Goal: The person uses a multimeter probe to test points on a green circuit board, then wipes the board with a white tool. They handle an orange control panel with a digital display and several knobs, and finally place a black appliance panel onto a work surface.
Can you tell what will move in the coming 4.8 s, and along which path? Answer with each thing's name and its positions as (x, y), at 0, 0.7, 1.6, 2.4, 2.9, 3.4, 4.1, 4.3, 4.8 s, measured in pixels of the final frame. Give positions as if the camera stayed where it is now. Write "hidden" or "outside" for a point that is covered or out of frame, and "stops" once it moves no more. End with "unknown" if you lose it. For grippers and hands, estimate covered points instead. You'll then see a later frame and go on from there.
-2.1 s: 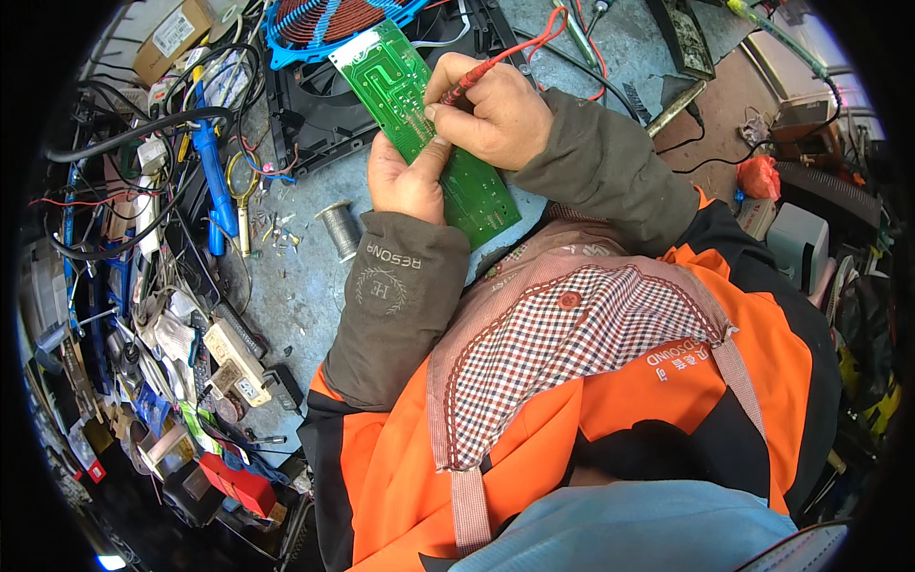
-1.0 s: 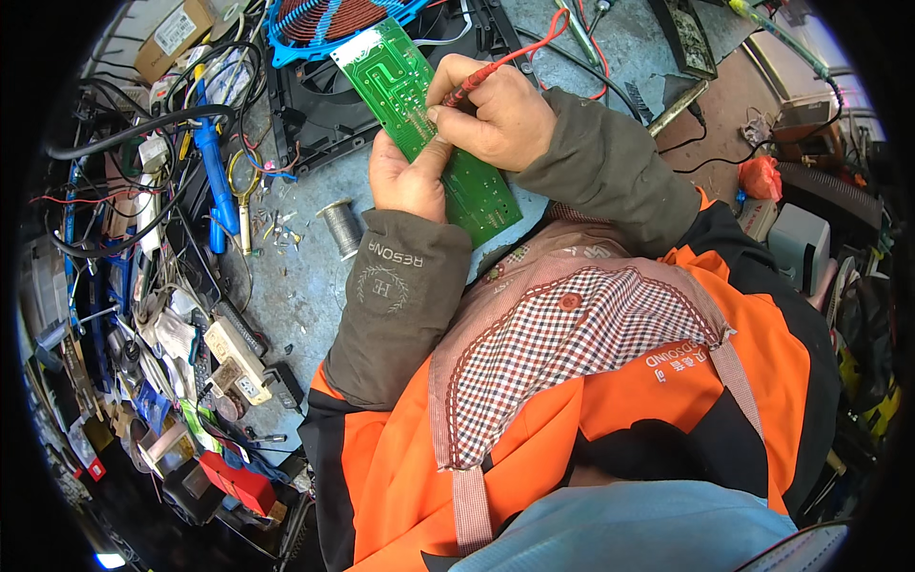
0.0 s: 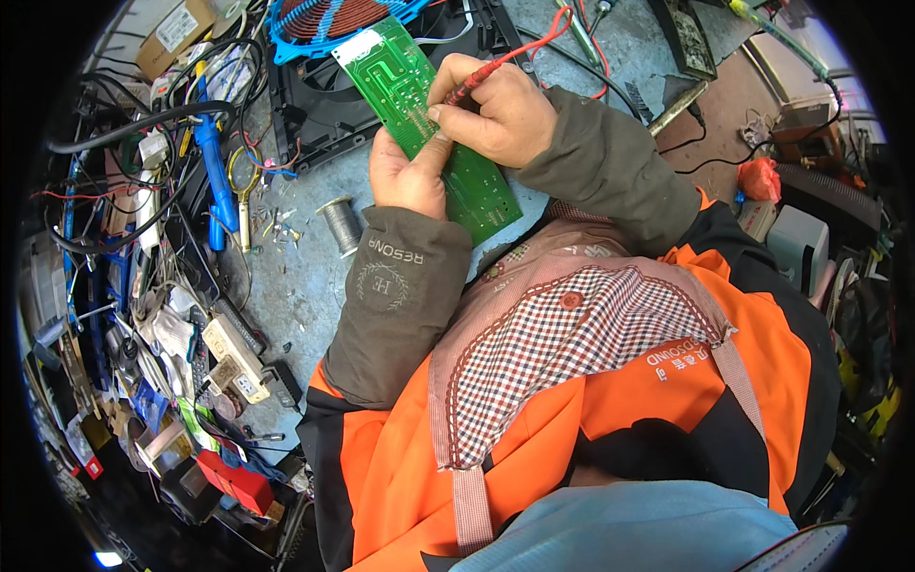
red multimeter probe: (470, 83) (470, 82) (491, 80) (485, 97) stops

